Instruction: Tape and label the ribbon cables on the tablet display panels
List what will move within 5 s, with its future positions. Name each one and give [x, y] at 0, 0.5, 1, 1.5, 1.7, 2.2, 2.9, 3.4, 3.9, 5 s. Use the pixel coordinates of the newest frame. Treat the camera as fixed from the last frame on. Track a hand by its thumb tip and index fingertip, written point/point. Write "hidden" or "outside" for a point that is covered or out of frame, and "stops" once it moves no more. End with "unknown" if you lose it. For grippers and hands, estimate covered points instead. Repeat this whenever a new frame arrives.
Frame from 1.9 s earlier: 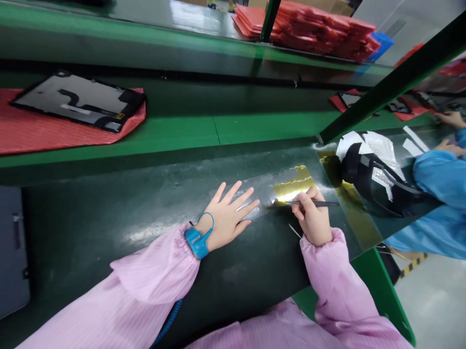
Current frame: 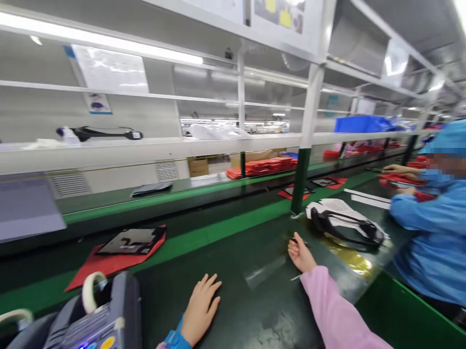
black tweezers: [297, 241] [283, 238] [246, 262] [247, 264] [243, 267] [243, 265] [247, 262] [246, 261] [256, 248] [273, 201]
tablet display panel: [294, 191] [294, 191] [294, 191] [294, 191] [294, 191] [294, 191] [294, 191] [294, 191] [294, 191] [261, 201]
red bubble wrap bag: [288, 194] [288, 194] [288, 194] [288, 194] [288, 194] [288, 194] [288, 194] [288, 194] [288, 194] [255, 206]
small yellow tape piece: [287, 238] [275, 236] [238, 266] [235, 269] [234, 271] [232, 274] [233, 273] [232, 273] [242, 261] hidden
left hand: [214, 296]/[221, 284] [211, 303]/[220, 291] [214, 267]/[213, 265] [205, 271]/[209, 269] [204, 269]/[208, 267] [209, 270]/[209, 268] [210, 273]/[207, 272] [210, 274]/[207, 273] [211, 272]/[208, 271] [210, 261]/[210, 261]
right hand: [292, 229]/[290, 236] [284, 230]/[284, 238] [246, 251]/[247, 260] [244, 255]/[246, 265] [240, 257]/[243, 266] [240, 255]/[242, 264] [240, 254]/[242, 263] [240, 254]/[242, 264] [247, 243]/[244, 255] [265, 209]/[266, 206]

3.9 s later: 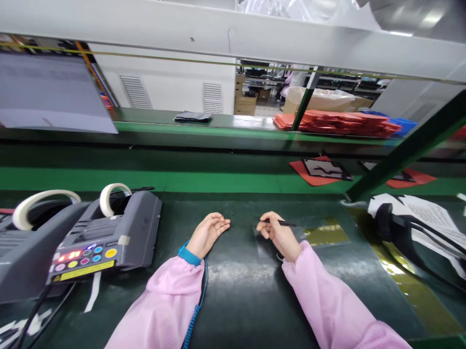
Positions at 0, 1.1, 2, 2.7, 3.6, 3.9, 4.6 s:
black tweezers: [279, 223] [322, 171] [263, 232] [269, 273] [269, 318] [270, 309] [257, 309]
tablet display panel: [325, 169] [305, 165] [229, 242] [223, 285] [223, 271] stops
red bubble wrap bag: [317, 174] [295, 169] [214, 235] [223, 291] [219, 266] stops
small yellow tape piece: [256, 229] hidden hidden hidden hidden [232, 308] [230, 308]
left hand: [221, 220]/[219, 218] [223, 211]/[222, 210] [222, 234]/[221, 227] [193, 275]/[196, 259] [237, 345]/[238, 317] stops
right hand: [270, 215]/[261, 222] [305, 176]/[308, 173] [252, 234]/[264, 227] [251, 271]/[267, 267] [255, 317]/[266, 322] [265, 306]/[260, 305] [250, 303]/[255, 308]

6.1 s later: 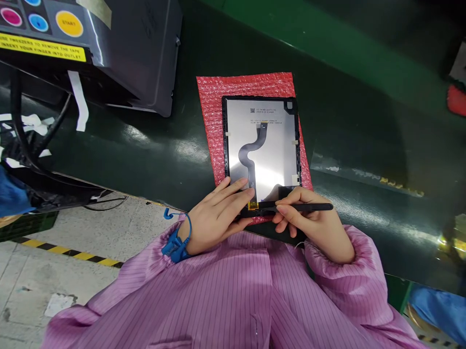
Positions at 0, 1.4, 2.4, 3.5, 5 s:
black tweezers: [300, 207] [329, 199] [321, 203] [266, 141] [416, 36]
tablet display panel: [261, 154] [261, 154] [264, 158] [256, 157] outside
tablet display panel: [459, 63] [459, 63] [459, 63] [459, 63] outside
red bubble wrap bag: [457, 100] [457, 100] [457, 100] [457, 100] [404, 10]
white tape strip: [79, 101] [79, 101] [262, 199] [241, 161] outside
left hand: [251, 218]/[257, 190] [248, 215]/[262, 208] [255, 229]/[278, 206] [232, 184]/[241, 173] [349, 80]/[352, 62]
right hand: [275, 209]/[281, 212] [314, 190]/[317, 200] [282, 219]/[295, 209] [239, 151]/[266, 151] [399, 50]/[392, 56]

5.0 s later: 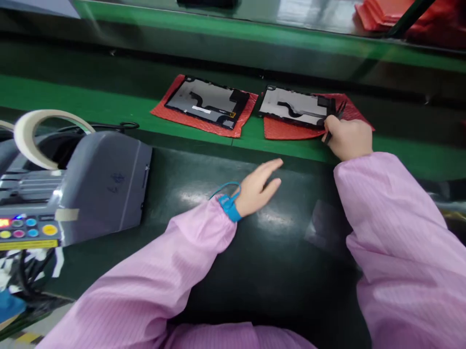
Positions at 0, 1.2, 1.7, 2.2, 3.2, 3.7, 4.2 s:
black tweezers: [334, 123] outside outside outside [315, 276] [319, 236] [340, 248]
tablet display panel: [296, 107] [246, 246] hidden hidden [246, 255] [247, 240] [249, 231]
red bubble wrap bag: [309, 120] [234, 280] hidden hidden [238, 270] [241, 250] [245, 240]
left hand: [281, 177]/[283, 158] [215, 228]/[226, 226] unknown
right hand: [326, 132]/[324, 135] [330, 335]/outside outside outside [294, 269]/[313, 273] [307, 238]/[300, 236] [328, 238]/[335, 239]

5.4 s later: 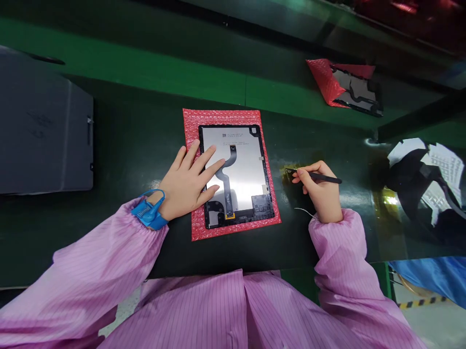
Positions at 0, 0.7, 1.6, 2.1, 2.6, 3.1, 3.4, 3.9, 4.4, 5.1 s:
black tweezers: [317, 176] [281, 224] [271, 228] [281, 230] [281, 237] [258, 215] [254, 172] [235, 163] [238, 142] [284, 84]
tablet display panel: [357, 91] [357, 91] [357, 91] [357, 91] [357, 91] [357, 91] [357, 91] [357, 91] [357, 91] [258, 76]
small yellow tape piece: [287, 173] [243, 214] [235, 219] [234, 220] [233, 220] [233, 220] [233, 220] [233, 220] [233, 220] hidden
white tape strip: outside outside outside outside outside [205, 231] [211, 193] [200, 177] [197, 168] [204, 173]
left hand: [217, 186]/[224, 162] [218, 227]/[240, 216] [218, 224]/[238, 216] [231, 233]/[247, 223] outside/[42, 237] [224, 249]/[242, 238] [213, 201]/[230, 195] [203, 191]/[216, 188] [209, 197]/[221, 191] [231, 229]/[248, 212]
right hand: [297, 169]/[304, 175] [264, 216]/[270, 225] [250, 221]/[257, 228] [266, 222]/[272, 226] [261, 232]/[270, 229] [223, 230]/[240, 217] [222, 184]/[247, 180] [214, 174]/[228, 170] [216, 143]/[235, 137] [283, 92]/[280, 88]

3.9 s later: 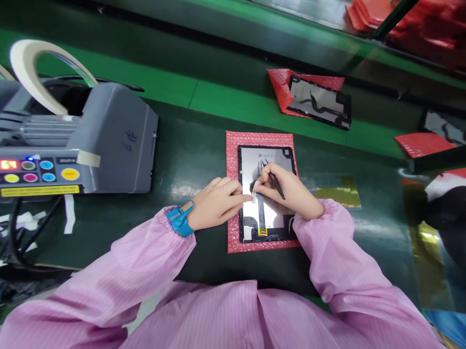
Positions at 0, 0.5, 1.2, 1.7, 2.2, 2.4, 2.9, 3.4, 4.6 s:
black tweezers: [274, 180] [275, 160] [319, 109] [349, 128] [389, 138] [426, 137] outside outside [383, 254]
tablet display panel: [267, 194] [267, 194] [274, 194] [216, 85] [174, 23] stops
red bubble wrap bag: [262, 192] [262, 192] [271, 190] [213, 86] [172, 32] stops
tablet display panel: [320, 102] [320, 102] [292, 92] [318, 107] [349, 106] [370, 102] [453, 143] [437, 137] hidden
red bubble wrap bag: [297, 92] [297, 92] [297, 92] [297, 92] [297, 92] [297, 92] [275, 78] [246, 87] [250, 259]
clear film with yellow tape pieces: [328, 198] [328, 198] [328, 198] [328, 198] [307, 205] [315, 239] [332, 257] [332, 257] hidden
white tape strip: [254, 193] [255, 186] [259, 191] [202, 92] [160, 33] [160, 33] [160, 33] hidden hidden
left hand: [240, 203]/[250, 200] [245, 209]/[254, 204] [263, 243]/[282, 228] [227, 131]/[234, 115] [291, 155]/[289, 135] [306, 193]/[304, 166] [284, 134]/[288, 116] [255, 121]/[264, 111] [208, 206]/[230, 197]
right hand: [253, 188]/[266, 186] [255, 160]/[273, 156] [317, 117]/[314, 113] [344, 129]/[342, 132] [373, 124]/[385, 132] [403, 117]/[423, 130] outside outside [366, 217]/[343, 241]

